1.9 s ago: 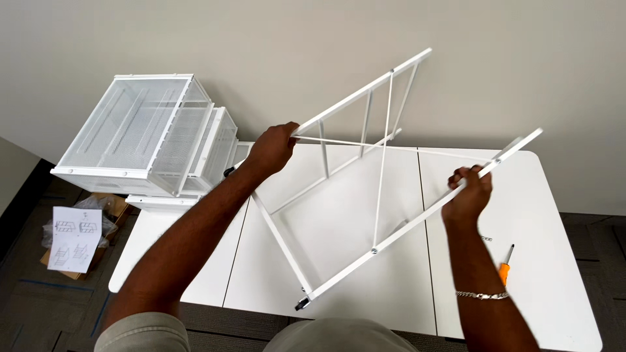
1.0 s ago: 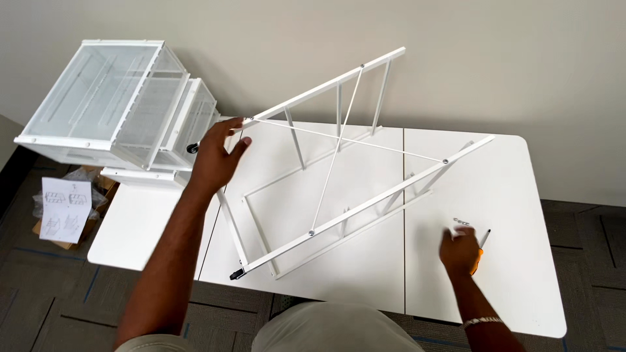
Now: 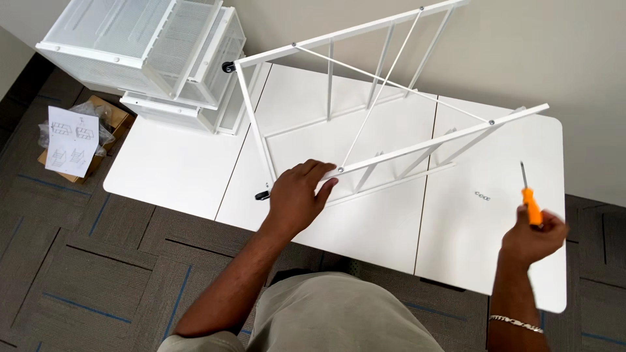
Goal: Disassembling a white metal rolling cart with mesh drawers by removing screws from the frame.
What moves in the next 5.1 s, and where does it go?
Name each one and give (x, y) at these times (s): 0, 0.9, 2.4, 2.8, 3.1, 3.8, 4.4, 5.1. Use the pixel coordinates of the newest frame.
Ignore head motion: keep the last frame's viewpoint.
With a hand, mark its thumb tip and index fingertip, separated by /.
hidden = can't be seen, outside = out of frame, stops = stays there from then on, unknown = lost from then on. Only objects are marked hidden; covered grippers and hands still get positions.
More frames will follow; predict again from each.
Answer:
orange-handled screwdriver: (528, 198) (344, 157) (355, 164) (349, 161) (347, 165) (338, 162) (346, 171) (342, 189)
left hand: (334, 179)/(333, 167) (343, 157)/(356, 139) (348, 135)/(360, 115) (353, 148)/(360, 132) (362, 155)/(334, 140) (354, 144)/(353, 127) (358, 148)/(340, 136) (346, 158)/(355, 158)
right hand: (522, 205)/(543, 213) (367, 113)/(387, 84) (350, 118)/(359, 103) (353, 128)/(346, 110) (337, 134)/(340, 122) (334, 133)/(345, 119) (339, 126)/(354, 113) (339, 123)/(348, 118)

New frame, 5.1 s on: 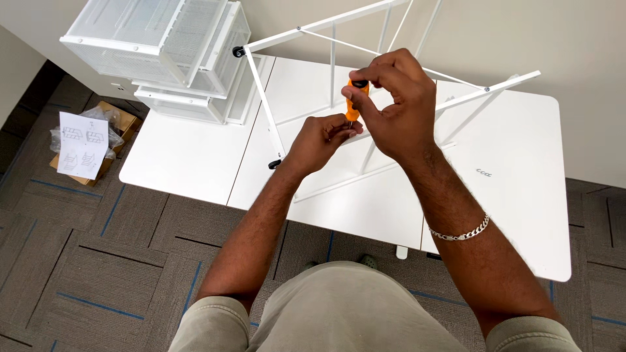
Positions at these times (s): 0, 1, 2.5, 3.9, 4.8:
orange-handled screwdriver: (354, 106) (352, 102) (348, 101) (351, 98) (336, 94)
left hand: (351, 131)/(359, 130) (353, 131)/(357, 133) (353, 134)/(353, 133) (356, 133)/(357, 129) (346, 133)/(342, 140)
right hand: (346, 85)/(353, 79) (364, 79)/(352, 60) (331, 91)/(344, 69) (365, 74)/(344, 63) (324, 104)/(342, 65)

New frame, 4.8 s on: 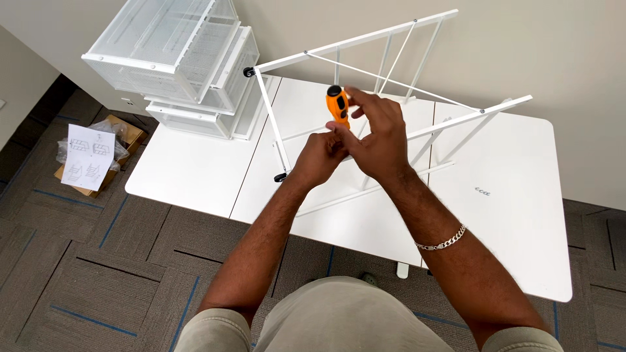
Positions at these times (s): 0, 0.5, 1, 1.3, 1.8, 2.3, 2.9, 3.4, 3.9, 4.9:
white metal cart frame: (367, 106) (367, 106) (367, 106) (367, 106) (367, 106) (367, 106) (367, 106) (379, 109) (377, 101) (386, 98)
orange-handled screwdriver: (340, 113) (372, 109) (416, 145) (408, 180) (446, 212) (498, 213) (496, 208) (513, 142) (507, 167) (496, 107)
small silver screw: hidden (349, 149) hidden hidden hidden hidden (481, 200) hidden hidden hidden
left hand: (349, 150)/(345, 157) (347, 157)/(360, 137) (353, 156)/(356, 140) (365, 154)/(368, 141) (432, 204)/(448, 195) (422, 185)/(426, 167) (338, 146)/(340, 137) (331, 165)/(312, 169) (300, 122)/(291, 136) (446, 153)/(461, 134)
right hand: (330, 123)/(347, 88) (380, 98)/(382, 72) (425, 127)/(424, 111) (392, 169)/(388, 165) (429, 207)/(432, 199) (489, 214)/(497, 211) (482, 206)/(495, 203) (537, 112)/(512, 107) (512, 143)/(513, 146) (504, 95)/(525, 77)

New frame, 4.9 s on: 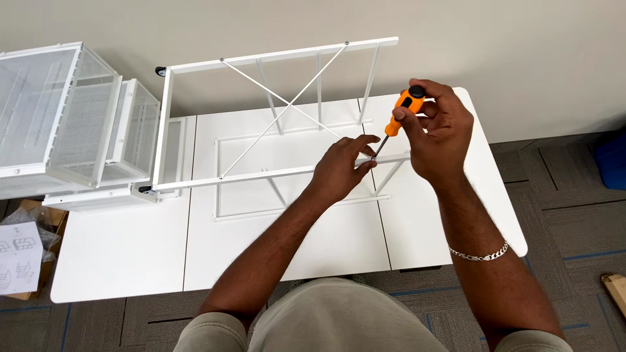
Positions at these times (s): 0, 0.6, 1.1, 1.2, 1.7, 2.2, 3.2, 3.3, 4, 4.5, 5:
orange-handled screwdriver: (397, 119) (393, 123) (388, 125) (388, 123) (389, 122) (386, 123) (399, 126) (396, 125) (385, 125) (392, 123) (389, 121)
left hand: (371, 166)/(378, 143) (371, 164)/(376, 149) (370, 164)/(376, 150) (369, 164)/(376, 151) stops
right hand: (400, 107)/(414, 84) (393, 114)/(401, 91) (390, 117)/(392, 91) (389, 115)/(391, 89) (388, 114)/(396, 88) (378, 120)/(393, 93) (400, 111)/(408, 96) (400, 112)/(402, 95) (394, 107)/(383, 95) (374, 113)/(402, 100) (382, 107)/(392, 91)

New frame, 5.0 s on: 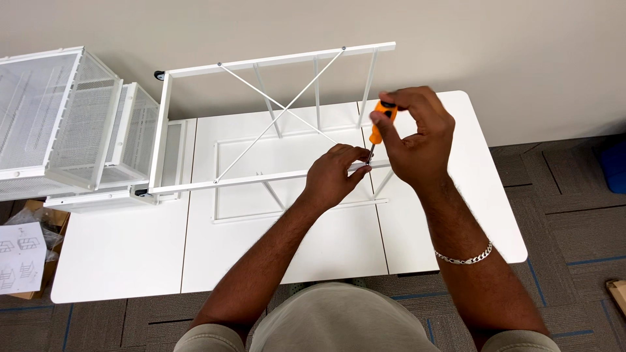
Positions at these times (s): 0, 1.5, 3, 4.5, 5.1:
left hand: (364, 169)/(368, 159) (374, 152)/(374, 147) (376, 156)/(373, 151) (379, 153)/(371, 154) (378, 151)/(372, 152)
right hand: (373, 114)/(382, 97) (365, 114)/(386, 104) (380, 109)/(386, 102) (380, 113)/(382, 99) (388, 109)/(384, 96)

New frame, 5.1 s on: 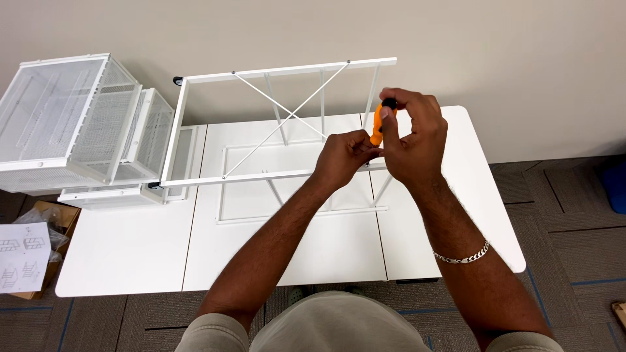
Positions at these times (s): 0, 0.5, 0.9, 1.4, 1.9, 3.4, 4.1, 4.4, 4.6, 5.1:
white metal cart frame: (293, 138) (293, 138) (293, 138) (293, 138) (293, 138) (293, 138) (292, 143) (280, 135) (271, 139) (262, 169)
orange-handled screwdriver: (379, 127) (383, 126) (395, 128) (428, 160) (432, 187) (451, 185) (405, 93) (411, 93) (421, 123) (405, 225)
small silver screw: (368, 164) (368, 163) (367, 161) (389, 159) (414, 157) hidden hidden hidden hidden hidden
left hand: (378, 153)/(372, 154) (373, 157)/(375, 152) (366, 167)/(368, 162) (370, 156)/(370, 151) (410, 160)/(415, 155) (298, 199)/(270, 193) (249, 178)/(237, 177) (222, 162)/(212, 160) (199, 153)/(192, 148) (184, 144)/(188, 132)
right hand: (386, 108)/(382, 97) (368, 118)/(381, 104) (401, 105)/(404, 93) (407, 134)/(415, 126) (414, 158)/(417, 154) (440, 174)/(445, 173) (389, 62)/(388, 65) (394, 64)/(401, 70) (404, 95)/(412, 100) (377, 220)/(384, 220)

